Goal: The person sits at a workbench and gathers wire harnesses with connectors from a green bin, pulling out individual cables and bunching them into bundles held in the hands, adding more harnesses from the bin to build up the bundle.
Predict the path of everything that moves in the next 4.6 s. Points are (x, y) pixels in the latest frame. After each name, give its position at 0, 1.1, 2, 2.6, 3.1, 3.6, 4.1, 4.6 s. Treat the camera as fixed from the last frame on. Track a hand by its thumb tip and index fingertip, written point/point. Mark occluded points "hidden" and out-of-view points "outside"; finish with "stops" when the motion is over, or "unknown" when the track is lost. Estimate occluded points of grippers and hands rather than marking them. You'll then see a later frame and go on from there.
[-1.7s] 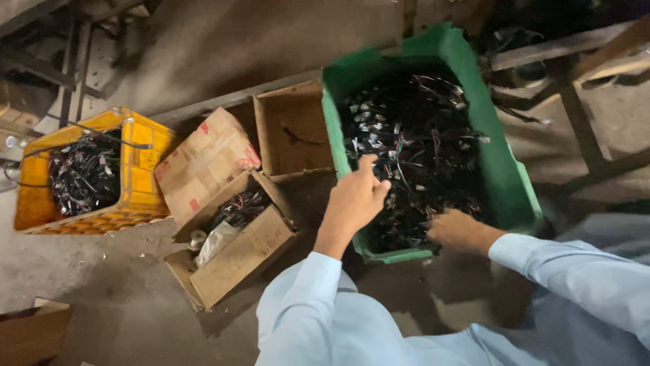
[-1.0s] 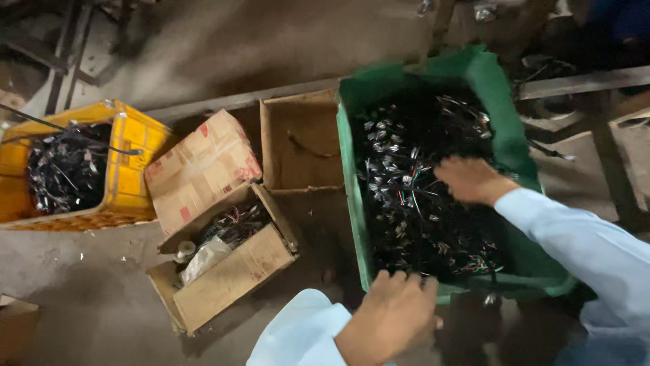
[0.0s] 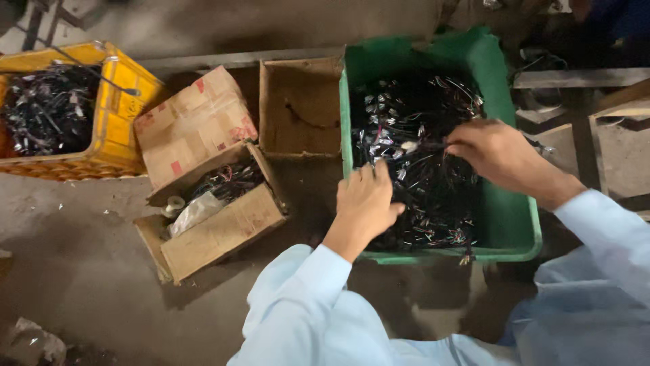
bundle of black wire harnesses: (432, 147) (438, 181) (290, 149) (379, 135) (443, 146) (395, 143) (419, 174) (392, 180)
black wire harness with connector: hidden hidden hidden (481, 161) (501, 141) (474, 152) (457, 150) (498, 116)
left hand: (402, 208)/(379, 160) (420, 190)/(424, 180) (293, 146)/(299, 150) (377, 136)/(377, 148) (445, 142)/(456, 155) (406, 128)/(414, 139) (435, 146)/(431, 166) (394, 144)/(406, 156)
right hand: (452, 153)/(453, 145) (474, 177)/(467, 165) (365, 171)/(366, 141) (469, 143)/(464, 129) (526, 96)/(520, 93) (527, 123)/(518, 112) (452, 157)/(445, 146) (503, 141)/(494, 124)

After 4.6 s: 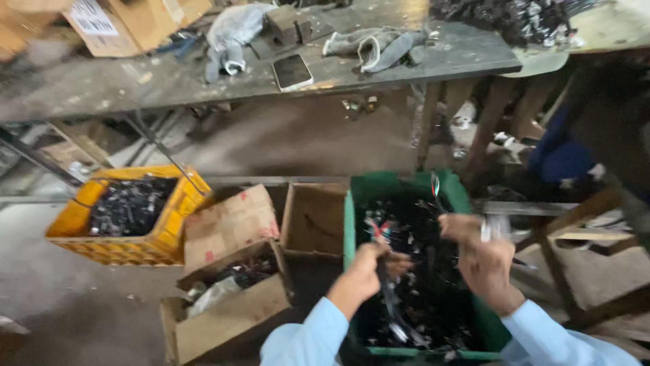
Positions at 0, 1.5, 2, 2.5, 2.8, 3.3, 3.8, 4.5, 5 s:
bundle of black wire harnesses: (384, 274) (350, 259) (374, 275) (347, 256) (346, 262) (362, 263) (317, 248) (335, 247) (344, 246)
black wire harness with connector: hidden hidden (424, 217) (384, 303) (375, 291) hidden hidden hidden hidden
left hand: (385, 244)/(395, 253) (341, 226)/(350, 236) (369, 237)/(378, 247) (338, 231)/(349, 239) (319, 232)/(335, 240) (365, 248)/(363, 244) (321, 220)/(324, 240) (341, 220)/(348, 233) (352, 217)/(354, 227)
right hand: (453, 236)/(446, 225) (417, 305)/(423, 305) (433, 246)/(416, 237) (412, 336)/(389, 332) (391, 329)/(384, 327) (383, 305)/(379, 306) (404, 329)/(420, 327) (385, 311)/(393, 303) (402, 225)/(398, 217)

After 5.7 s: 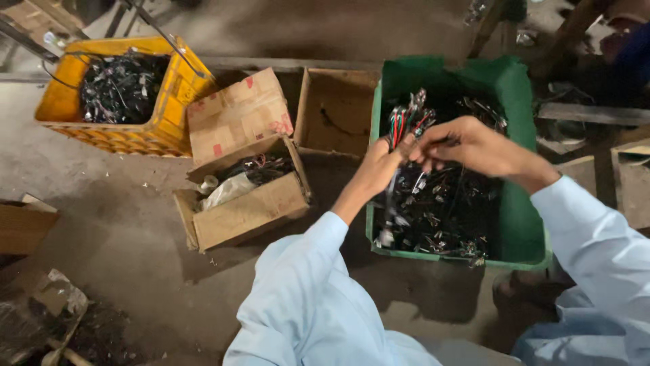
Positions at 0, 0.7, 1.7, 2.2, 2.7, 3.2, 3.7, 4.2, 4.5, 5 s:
bundle of black wire harnesses: (396, 163) (359, 136) (406, 179) (392, 170) (405, 172) (476, 195) (456, 194) (401, 137) (389, 135) (395, 156)
left hand: (409, 136)/(412, 148) (361, 96)/(369, 117) (431, 151)/(426, 168) (383, 129)/(395, 144) (409, 130)/(418, 146) (482, 223)/(481, 210) (461, 206)/(447, 205) (417, 130)/(409, 151) (404, 124)/(398, 144) (401, 127)/(410, 141)
right hand: (429, 156)/(413, 157) (417, 213)/(413, 204) (505, 188)/(492, 173) (477, 213)/(482, 205) (451, 241)/(448, 228) (460, 186)/(461, 175) (570, 126)/(521, 105) (479, 175)/(474, 169) (454, 244)/(459, 234) (427, 194)/(417, 174)

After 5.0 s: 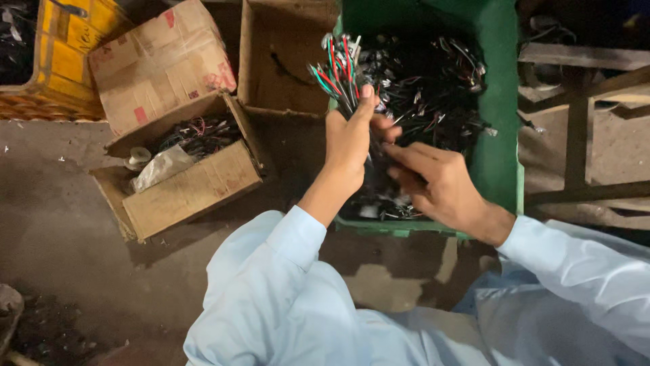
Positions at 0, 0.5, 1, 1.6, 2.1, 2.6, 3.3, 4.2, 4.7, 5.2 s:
bundle of black wire harnesses: (361, 127) (289, 85) (312, 107) (369, 109) (292, 93) (277, 94) (301, 92) (326, 90) (292, 102) (258, 116)
left hand: (367, 88)/(378, 105) (295, 41)/(307, 58) (312, 56)/(327, 79) (401, 90)/(389, 119) (290, 45)/(299, 81) (274, 43)/(286, 81) (307, 48)/(319, 78) (340, 53)/(349, 75) (306, 68)/(316, 94) (267, 77)/(275, 100)
right hand: (399, 175)/(387, 150) (399, 160)/(397, 134) (427, 117)/(412, 112) (382, 120)/(396, 108) (357, 177)/(364, 180) (427, 117)/(430, 114) (390, 116)/(401, 114) (413, 122)/(414, 134) (437, 84)/(441, 70) (440, 88)/(439, 80)

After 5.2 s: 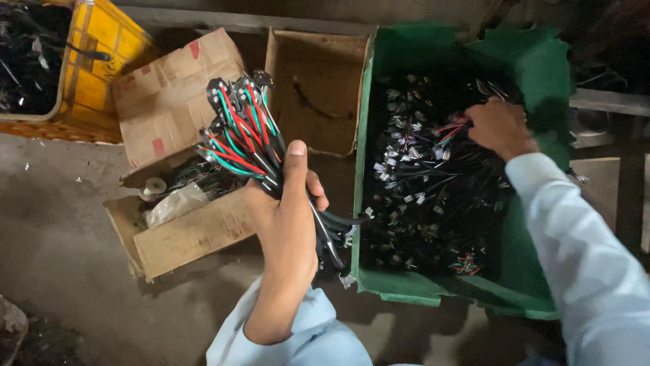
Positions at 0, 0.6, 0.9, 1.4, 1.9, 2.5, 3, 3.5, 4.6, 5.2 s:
bundle of black wire harnesses: (282, 185) (321, 185) (318, 190) (311, 188) (320, 183) (317, 185) (315, 183) (318, 185) (327, 187) (331, 192)
left hand: (296, 143)/(302, 167) (338, 145)/(348, 172) (338, 150)/(348, 181) (334, 150)/(343, 183) (339, 146)/(346, 173) (337, 148)/(348, 173) (337, 149)/(344, 176) (342, 150)/(349, 180) (354, 155)/(364, 175) (361, 158)/(369, 188)
right hand: (473, 130)/(472, 121) (509, 87)/(522, 94) (474, 119)/(493, 110) (471, 120)/(495, 122) (512, 162)/(517, 164) (502, 198)/(516, 197) (461, 185)/(487, 169) (512, 175)/(534, 183) (495, 124)/(487, 124) (489, 106)/(504, 111)

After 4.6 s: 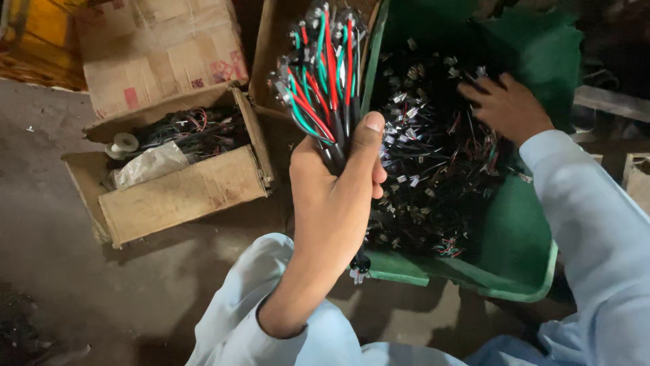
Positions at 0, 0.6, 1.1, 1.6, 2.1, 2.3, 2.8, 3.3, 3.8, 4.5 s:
bundle of black wire harnesses: (339, 155) (344, 161) (339, 162) (335, 164) (347, 145) (380, 135) (407, 139) (417, 164) (354, 125) (437, 154)
bundle of black wire harnesses: hidden hidden (498, 92) (471, 111) (509, 90) (545, 79) (605, 167) (575, 183) (569, 176) (482, 199)
left hand: (375, 121)/(380, 145) (383, 125)/(385, 160) (374, 130)/(374, 171) (374, 130)/(377, 168) (381, 115)/(381, 144) (421, 105)/(403, 134) (448, 105)/(426, 133) (468, 151)/(453, 148) (388, 99)/(390, 114) (490, 156)/(474, 154)
right hand: (493, 112)/(485, 111) (488, 94)/(501, 100) (506, 84)/(517, 78) (452, 107)/(470, 109) (502, 102)/(509, 99) (538, 96)/(534, 78) (597, 185)/(596, 179) (557, 200)/(553, 190) (554, 169)/(543, 170) (456, 199)/(458, 187)

